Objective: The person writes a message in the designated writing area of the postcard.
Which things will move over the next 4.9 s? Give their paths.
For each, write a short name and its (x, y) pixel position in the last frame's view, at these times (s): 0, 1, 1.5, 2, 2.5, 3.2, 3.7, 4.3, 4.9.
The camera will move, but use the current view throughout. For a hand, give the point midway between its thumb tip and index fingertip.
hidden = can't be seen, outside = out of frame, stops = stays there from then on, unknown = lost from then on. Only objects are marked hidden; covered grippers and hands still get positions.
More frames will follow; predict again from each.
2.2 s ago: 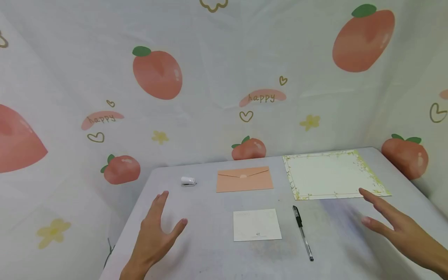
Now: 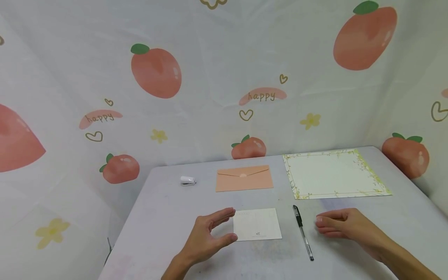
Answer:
clear pen with black grip: (303, 233) (304, 234) (303, 234) (291, 236) (282, 235) (276, 231) (276, 227) (280, 235) (281, 236)
black pen cap: (296, 212) (297, 211) (291, 212) (270, 219) (256, 231) (252, 233) (250, 231) (252, 237) (252, 236)
left hand: (234, 224) (250, 229) (253, 232) (257, 227) (255, 232) (250, 235) (253, 235) (259, 241) (257, 240)
right hand: (317, 222) (301, 234) (302, 235) (290, 239) (277, 240) (277, 233) (272, 228) (262, 236) (263, 238)

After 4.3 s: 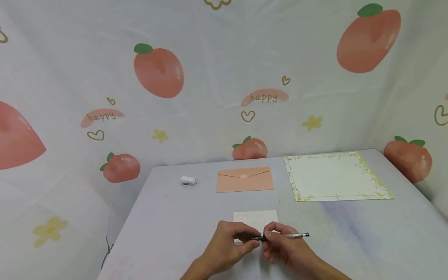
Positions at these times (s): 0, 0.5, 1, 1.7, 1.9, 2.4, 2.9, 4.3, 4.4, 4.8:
clear pen with black grip: (281, 237) (282, 238) (312, 228) (313, 228) (310, 227) (307, 226) (305, 225) (305, 225) (306, 224) (301, 212)
black pen cap: (253, 239) (252, 238) (235, 228) (236, 233) (233, 229) (225, 225) (216, 222) (211, 225) stops
left hand: (260, 243) (258, 242) (240, 234) (240, 237) (237, 233) (226, 228) (216, 223) (209, 222) (209, 220) (224, 218)
right hand: (263, 238) (264, 240) (291, 231) (293, 228) (291, 227) (287, 225) (286, 225) (285, 224) (285, 222) (281, 212)

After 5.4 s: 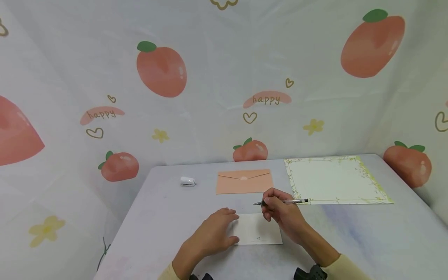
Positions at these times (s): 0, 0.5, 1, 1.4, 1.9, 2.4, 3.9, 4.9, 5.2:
clear pen with black grip: (282, 202) (269, 202) (261, 212) (258, 214) (258, 218) stops
right hand: (263, 202) (249, 204) (243, 215) (244, 218) (245, 221) stops

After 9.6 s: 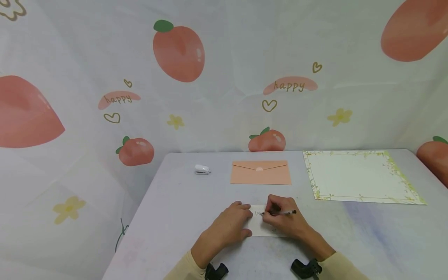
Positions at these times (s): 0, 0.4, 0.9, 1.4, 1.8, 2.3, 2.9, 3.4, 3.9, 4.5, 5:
clear pen with black grip: (279, 213) (282, 211) (283, 212) (282, 214) (283, 213) (283, 212) (282, 213) (284, 212) (283, 212) (284, 213) (287, 211)

